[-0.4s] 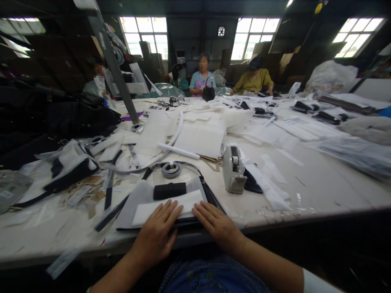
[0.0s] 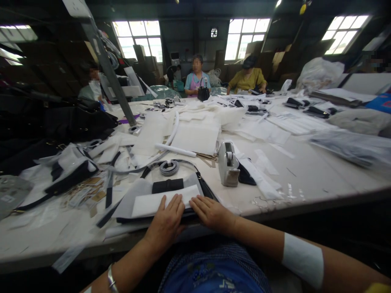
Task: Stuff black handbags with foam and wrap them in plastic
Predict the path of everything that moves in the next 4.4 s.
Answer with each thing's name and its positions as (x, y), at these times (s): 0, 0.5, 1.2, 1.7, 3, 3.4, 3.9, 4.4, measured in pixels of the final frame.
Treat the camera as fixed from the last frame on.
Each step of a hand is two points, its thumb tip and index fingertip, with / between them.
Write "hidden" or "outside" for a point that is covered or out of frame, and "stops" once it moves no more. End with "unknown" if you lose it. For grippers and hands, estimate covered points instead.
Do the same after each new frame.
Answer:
translucent plastic wrapping strip: hidden hidden hidden hidden (184, 237) (200, 238) (180, 168) (186, 170)
left hand: (184, 221)/(185, 204) (181, 212)/(184, 197) (177, 207)/(185, 196) (175, 209)/(185, 198) (170, 212)/(185, 195) (175, 209)/(186, 198) (178, 211)/(186, 200) (178, 211)/(187, 200)
right hand: (196, 213)/(190, 203) (193, 213)/(187, 198) (191, 209)/(187, 197) (181, 172)/(184, 169) (186, 227)/(180, 224) (205, 235)/(195, 233) (181, 172)/(182, 164) (182, 170)/(185, 171)

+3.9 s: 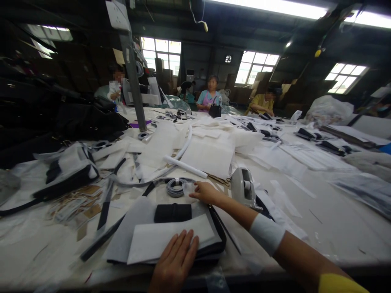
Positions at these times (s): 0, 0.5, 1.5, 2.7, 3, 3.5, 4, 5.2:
translucent plastic wrapping strip: (189, 190) (196, 194) (199, 196) (201, 225) (203, 229) (207, 239) (210, 241) (206, 232)
left hand: (187, 255)/(198, 239) (188, 255)/(199, 239) (189, 258)/(199, 240) (189, 256)/(198, 243) (187, 256)/(196, 239) (189, 259)/(202, 244) (189, 259)/(204, 249) (183, 255)/(201, 242)
right hand: (190, 196)/(192, 187) (192, 194)/(195, 196) (196, 183)/(196, 186) (214, 252)/(194, 236) (211, 260)/(195, 240) (225, 285)/(209, 267) (225, 287)/(210, 283) (232, 285)/(215, 273)

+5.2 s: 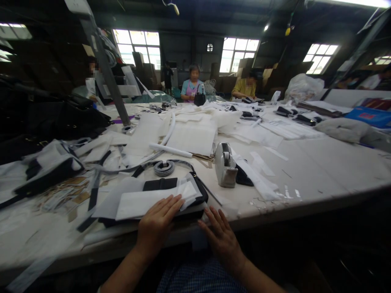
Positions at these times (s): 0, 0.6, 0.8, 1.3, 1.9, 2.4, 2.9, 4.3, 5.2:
translucent plastic wrapping strip: (188, 193) (201, 249) (199, 254) (203, 243) (199, 230) (198, 233) (196, 236) (191, 197) (189, 197)
left hand: (169, 213)/(183, 200) (165, 217)/(182, 198) (165, 217)/(184, 200) (168, 213)/(183, 200) (174, 214)/(187, 203) (174, 222)/(188, 213) (175, 221)/(189, 212) (173, 216)/(185, 207) (171, 217)/(187, 207)
right hand: (213, 230)/(198, 222) (201, 243)/(192, 240) (199, 250)/(190, 247) (206, 230)/(196, 230) (202, 220)/(195, 219) (202, 225)/(195, 225) (201, 230)/(194, 230) (195, 203)/(191, 204) (188, 196)/(189, 185)

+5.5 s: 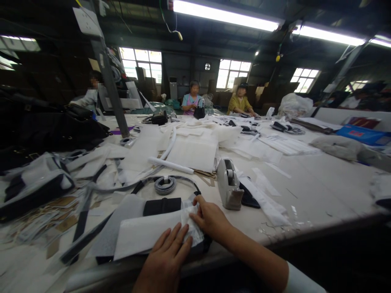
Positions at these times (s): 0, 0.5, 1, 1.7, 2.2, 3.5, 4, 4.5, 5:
black handbag with white foam padding: (156, 228) (155, 231) (154, 230) (155, 231) (155, 230) (156, 229) (158, 230) (157, 230) (170, 220)
translucent plastic wrapping strip: (192, 223) (195, 223) (195, 221) (195, 221) (197, 222) (195, 221) (194, 220) (191, 219) (203, 212)
left hand: (170, 261)/(193, 238) (172, 261)/(194, 236) (173, 259)/(193, 236) (170, 261)/(193, 236) (171, 267)/(195, 235) (170, 267)/(193, 233) (171, 268)/(194, 233) (175, 262)/(192, 234) (140, 249)/(164, 227)
right hand: (193, 216)/(192, 207) (244, 183)/(243, 186) (241, 172)/(237, 179) (238, 199)/(238, 202) (207, 224)/(208, 224) (185, 203)/(188, 197) (186, 203)/(185, 195) (198, 258)/(190, 232) (215, 233)/(204, 219)

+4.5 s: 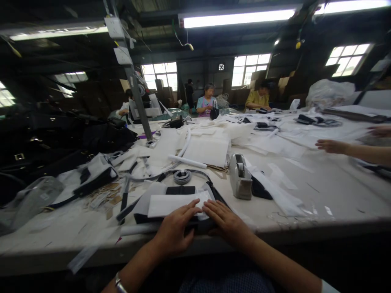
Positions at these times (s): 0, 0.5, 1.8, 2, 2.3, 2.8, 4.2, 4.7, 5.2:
black handbag with white foam padding: (176, 205) (185, 200) (188, 195) (189, 195) (190, 196) (188, 197) hidden hidden (187, 197)
translucent plastic wrapping strip: (203, 203) (215, 200) (222, 199) (220, 199) (218, 198) (215, 195) (214, 195) (214, 195) (212, 189)
translucent plastic wrapping strip: hidden hidden (264, 179) (264, 179) (264, 179) (264, 179) (277, 190) (278, 192) (262, 224)
left hand: (189, 229)/(202, 209) (164, 218)/(180, 203) (171, 201)/(182, 198) (169, 198)/(177, 203) (175, 213)/(179, 201) (168, 219)/(179, 205) unknown
right hand: (209, 232)/(202, 209) (225, 215)/(214, 202) (201, 214)/(194, 197) (201, 215)/(193, 200) (197, 219)/(193, 201) (195, 220)/(192, 201) (263, 177)/(264, 175) (272, 177)/(273, 179) (251, 205)/(249, 196)

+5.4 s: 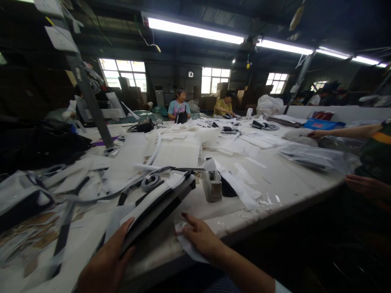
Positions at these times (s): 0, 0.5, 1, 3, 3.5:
black handbag with white foam padding: (154, 208) (149, 199) (145, 196) hidden hidden
translucent plastic wrapping strip: (180, 184) (173, 176) (169, 174) hidden hidden
translucent plastic wrapping strip: (189, 244) (158, 254) (163, 262) (134, 202) (131, 198)
left hand: (128, 241)/(129, 219) (122, 235)/(119, 213) (113, 237)/(112, 214) unknown
right hand: (181, 227)/(181, 213) (172, 235)/(165, 226) (161, 207)/(154, 206) (137, 201)/(137, 198) (126, 188)/(127, 189)

